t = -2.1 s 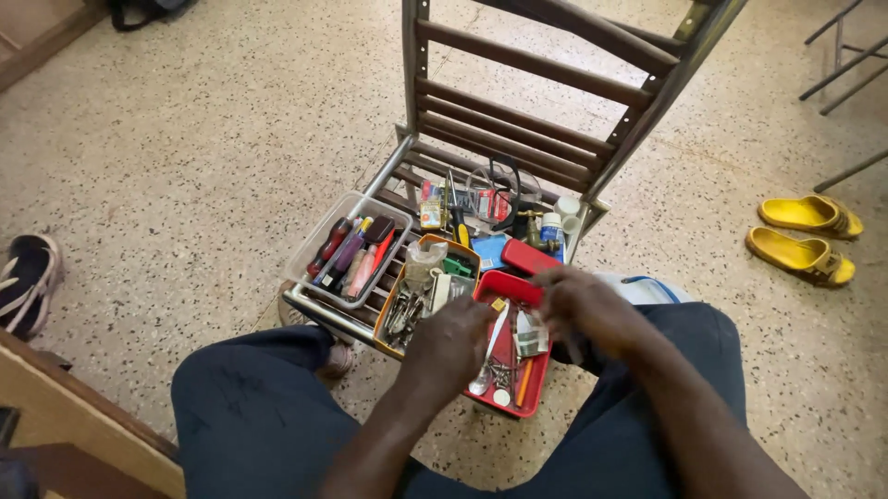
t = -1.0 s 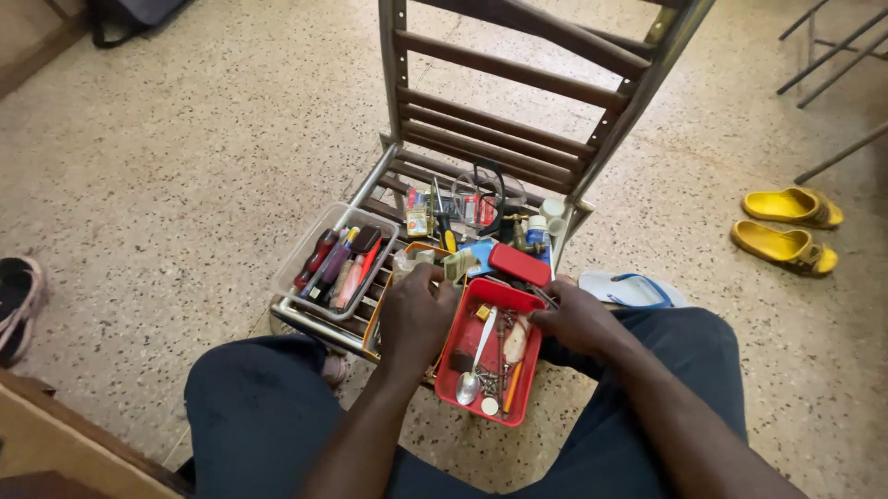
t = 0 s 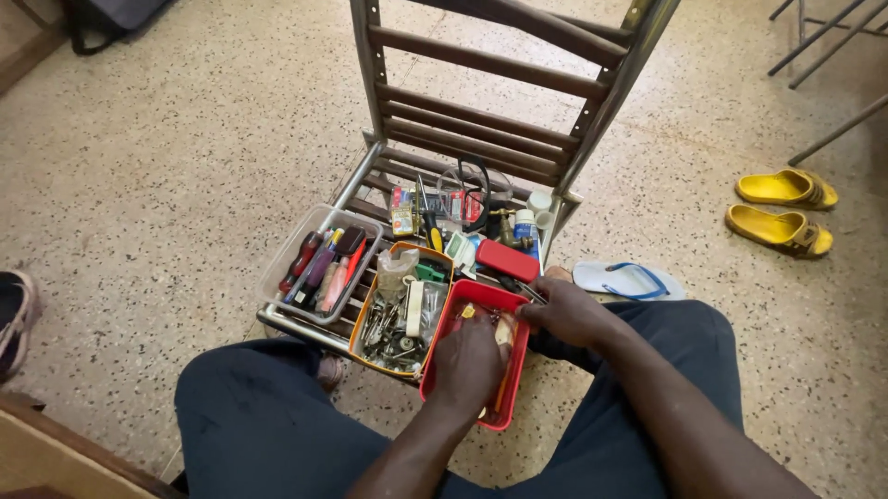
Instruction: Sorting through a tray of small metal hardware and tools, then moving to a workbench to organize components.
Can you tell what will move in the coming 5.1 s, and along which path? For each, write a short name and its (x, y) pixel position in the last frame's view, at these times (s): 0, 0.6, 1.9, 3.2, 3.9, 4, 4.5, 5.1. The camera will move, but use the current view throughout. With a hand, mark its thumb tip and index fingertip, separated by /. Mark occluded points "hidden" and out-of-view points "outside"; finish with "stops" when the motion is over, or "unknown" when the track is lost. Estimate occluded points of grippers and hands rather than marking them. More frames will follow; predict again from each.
red plastic tray: (479, 353) (484, 354) (470, 362) (478, 353) (493, 325) (492, 335) (505, 326) (505, 323)
thin dark metal tool: (533, 292) (528, 291) (451, 282) (529, 293) (558, 286) (556, 291) (569, 285) (569, 280)
tool with pale wooden handle: (505, 333) (468, 322) (297, 266) (303, 275) stops
small yellow block: (468, 312) (468, 312) (425, 316) hidden (370, 350) stops
metal spoon: (455, 365) (455, 365) (455, 365) (455, 365) (478, 303) (479, 302) (491, 305) (493, 317)
left hand: (504, 344)/(486, 334) (451, 329)/(461, 337) (356, 270)/(367, 259) (371, 304)/(383, 284) (463, 334)/(464, 335) (479, 337)/(470, 334) (485, 334)/(478, 334) (512, 338)/(498, 343)
right hand: (517, 314)/(519, 309) (511, 303)/(525, 313) (430, 306)/(428, 301) (522, 309)/(515, 305) (545, 293)/(524, 286) (541, 298)/(524, 292) (551, 304)/(541, 313) (553, 305)/(541, 301)

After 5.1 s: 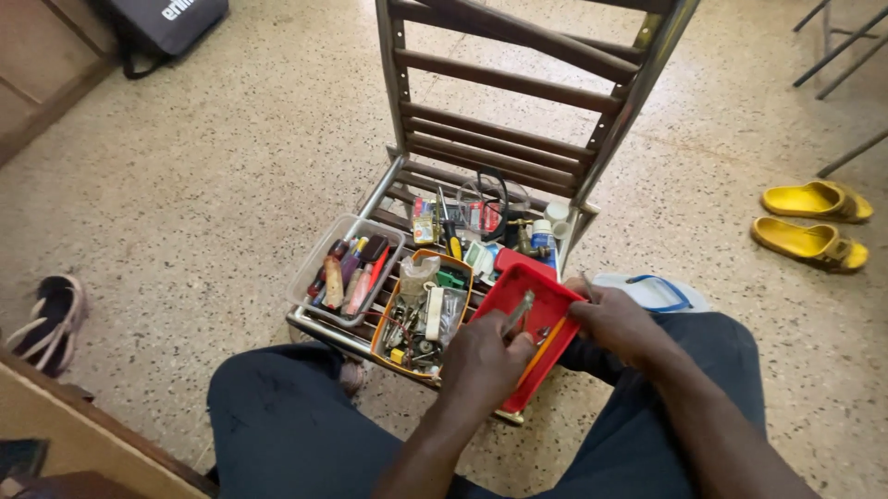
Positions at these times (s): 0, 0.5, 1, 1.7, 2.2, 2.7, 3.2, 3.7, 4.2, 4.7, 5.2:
red plastic tray: (524, 330) (518, 326) (513, 320) (511, 337) (514, 340) (524, 325) (452, 273) (409, 306) (412, 314) (430, 299) (433, 296)
thin dark metal tool: (588, 288) (594, 279) (587, 284) (594, 293) (596, 290) (613, 282) (547, 278) hidden hidden hidden hidden
metal spoon: (513, 322) (412, 288) (536, 352) (524, 346) (531, 344) (542, 328) hidden hidden hidden hidden hidden
orange pencil: (542, 348) (542, 348) (542, 348) (542, 348) (544, 343) (548, 330) (296, 319) (285, 342) (298, 345) (317, 357) (325, 348)
left hand: (531, 342)/(518, 348) (420, 308)/(408, 295) (533, 362)/(524, 363) (533, 363)/(519, 368) (539, 360)/(531, 353) (544, 340)/(537, 344) (344, 314)/(348, 303) (345, 324)/(354, 321) (350, 326)/(354, 324) (371, 334)/(381, 331) (377, 342)/(385, 337)
right hand: (572, 312)/(560, 308) (567, 301)/(556, 287) (564, 305)/(554, 302) (557, 308)/(585, 331) (558, 309)/(562, 305) (577, 284)/(600, 315) (501, 304)/(514, 258) (455, 355)/(475, 283) (465, 365)/(480, 295) (487, 350)/(499, 281) (474, 342)/(503, 280)

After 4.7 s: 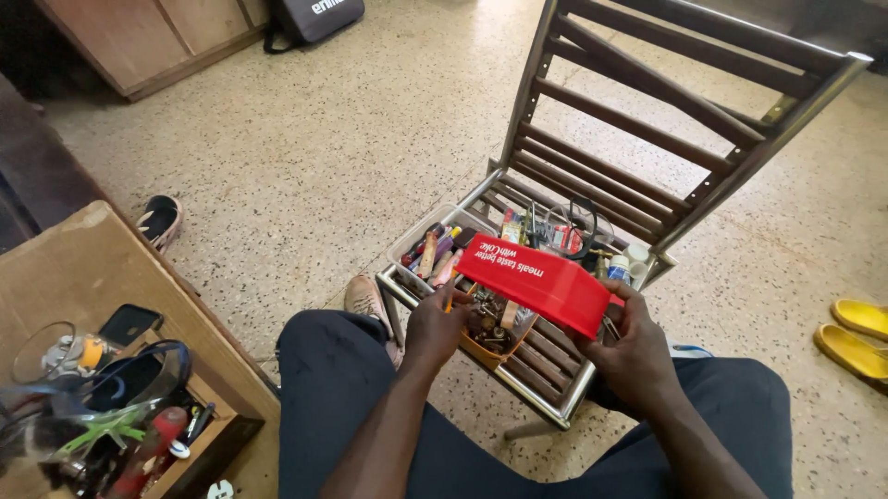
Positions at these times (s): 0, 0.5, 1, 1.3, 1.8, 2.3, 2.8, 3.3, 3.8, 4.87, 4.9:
red plastic tray: (533, 284) (536, 282) (536, 307) (540, 307) (600, 348) (571, 356) (570, 352) (570, 350) (574, 350) (577, 358) (577, 358)
thin dark metal tool: hidden hidden (596, 339) (599, 328) (695, 325) (649, 333) (650, 332) (645, 328) (645, 320) (549, 304) (540, 300)
metal spoon: hidden hidden hidden hidden (463, 360) (467, 340) (450, 294) (445, 260) (441, 232) hidden hidden
orange pencil: (448, 295) (455, 289) (444, 282) (437, 278) (462, 314) (469, 311) (457, 297) (453, 196) (430, 227) (428, 243) (428, 243)
left hand: (465, 304)/(471, 305) (470, 311)/(473, 311) (462, 290)/(460, 299) (457, 291)/(460, 299) (472, 300)/(487, 289) (480, 300)/(490, 279) (451, 277)/(475, 291) (458, 209)/(461, 217) (427, 242)/(419, 222) (572, 314)/(564, 322) (558, 312)/(558, 318)
right hand: (573, 342)/(597, 286) (565, 331)/(600, 287) (587, 338)/(607, 295) (589, 336)/(604, 292) (657, 310)/(661, 343) (608, 332)/(616, 351) (614, 319)/(621, 337) (617, 312)/(615, 333) (615, 306)/(611, 328) (575, 298)/(555, 277) (566, 303)/(553, 276)

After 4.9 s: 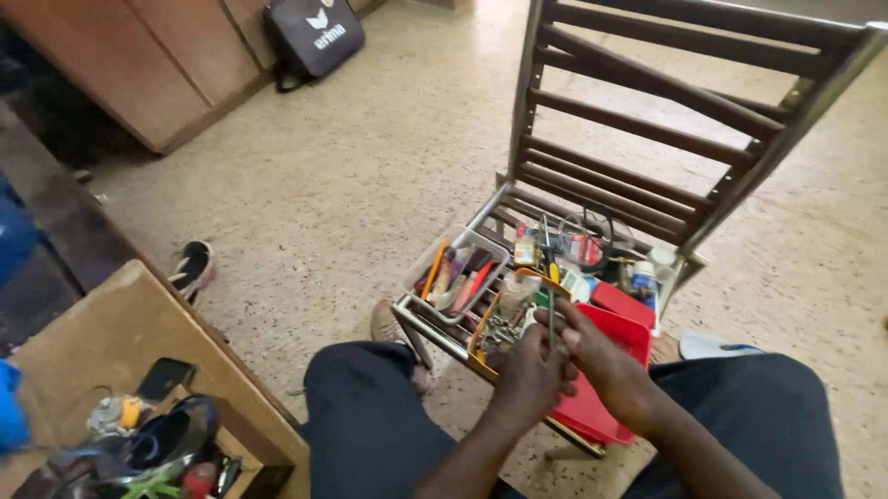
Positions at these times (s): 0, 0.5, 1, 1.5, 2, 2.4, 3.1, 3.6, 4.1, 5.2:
thin dark metal tool: (551, 320) (503, 302) (461, 286) (461, 286) (461, 286) (461, 286) (461, 286) (461, 286) hidden hidden
red-handled screwdriver: (198, 481) (198, 481) (198, 481) (198, 497) (327, 444) (468, 400) (422, 264) (445, 272) (436, 282) (436, 282)
bunch of safety glasses: (160, 446) (160, 446) (160, 446) (160, 446) (160, 446) (160, 446) (160, 446) (160, 446) (160, 446) outside
left hand: (569, 334)/(571, 339) (450, 296)/(460, 272) (341, 403)/(353, 373) outside (331, 458)/(318, 446) (472, 402)/(468, 393) (411, 284)/(408, 282) (441, 291)/(430, 282) (246, 446)/(252, 413) outside
right hand: (570, 329)/(560, 296) (613, 312)/(605, 311) (532, 328)/(521, 320) (467, 369)/(455, 361) (390, 454)/(381, 409) (492, 362)/(472, 369) (520, 343)/(510, 332) (515, 346)/(506, 338) (464, 338)/(458, 331) outside/(172, 467)

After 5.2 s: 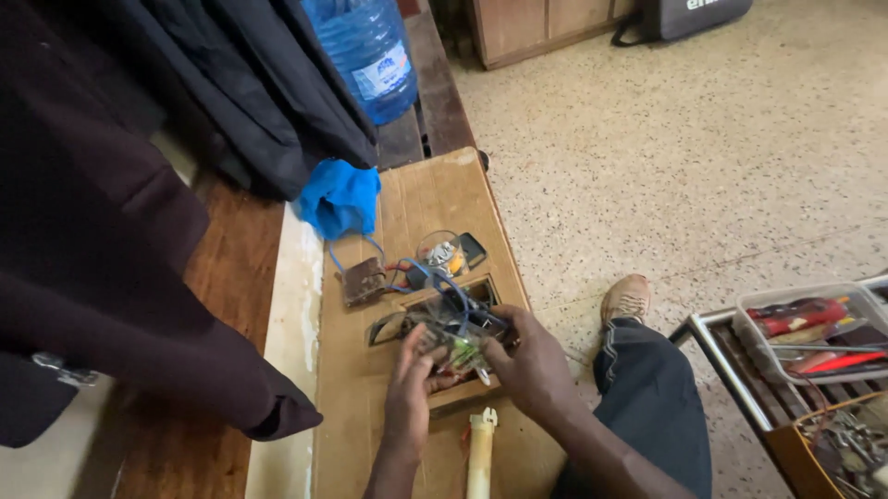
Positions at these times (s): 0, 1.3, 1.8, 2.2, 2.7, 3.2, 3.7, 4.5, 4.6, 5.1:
bunch of safety glasses: (447, 330) (354, 389) (324, 401) stops
blue and white toothbrush: hidden (471, 340) (459, 332) (438, 353) (403, 364) (404, 362) (416, 359) (327, 372) (342, 377) (365, 394)
black cable: hidden (482, 333) (482, 333) (441, 420) (436, 426) (430, 439) (429, 453) (416, 477) (416, 479) (402, 450)
dark foil sachets: hidden (438, 358) (438, 358) (438, 358) (438, 358) (438, 358) (450, 356) (438, 361) (441, 371) (472, 309)
left hand: (425, 354)/(423, 325) (324, 400)/(326, 391) (419, 374)/(429, 370) (440, 390)/(450, 389) (392, 397)/(391, 373) (402, 399)/(397, 376) (411, 378)/(416, 370) (367, 387)/(373, 412) (372, 384)/(367, 409) (371, 408)/(344, 405)
right hand: (484, 339)/(492, 314) (475, 373)/(489, 349) (473, 377)/(477, 381) (446, 467)/(429, 434) (475, 426)/(467, 421) (497, 394)/(477, 367) (460, 363)/(468, 331) (454, 369)/(448, 348) (458, 373)/(456, 350) (487, 314)/(483, 317)

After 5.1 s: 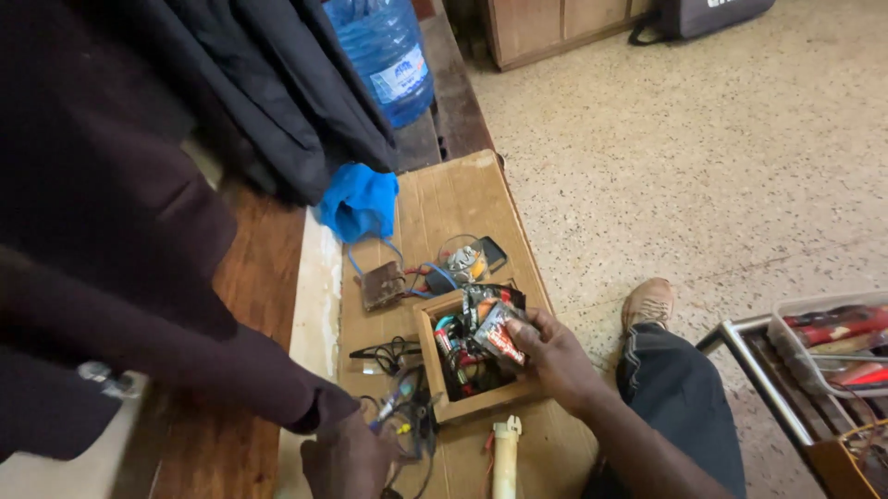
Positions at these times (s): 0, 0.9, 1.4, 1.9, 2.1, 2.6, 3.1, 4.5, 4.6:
blue and white toothbrush: (387, 409) hidden hidden hidden hidden outside stops
black cable: (423, 464) hidden hidden hidden hidden hidden outside stops
dark foil sachets: (499, 326) (499, 314) (549, 312) outside outside (716, 490) hidden hidden hidden
blue fabric bag: (358, 202) (383, 197) (449, 120) (711, 340) (824, 444) (728, 476) outside outside outside
small red packet: hidden hidden (473, 355) (473, 355) (473, 355) (473, 355) (473, 355) (521, 359) (544, 361)
left hand: (391, 421)/(364, 418) (371, 190)/(363, 199) (423, 60)/(430, 66) (749, 184)/(705, 191) (796, 283)/(720, 317) (630, 406)/(595, 458) (345, 452)/(295, 397) (458, 400)/(453, 372) (442, 425)/(418, 379)
right hand: (510, 327)/(505, 330) (509, 342)/(496, 339) (567, 332)/(559, 326) (781, 328)/(754, 306) outside/(821, 355) (693, 471)/(702, 418) outside (543, 378)/(543, 366) (566, 380)/(567, 365)

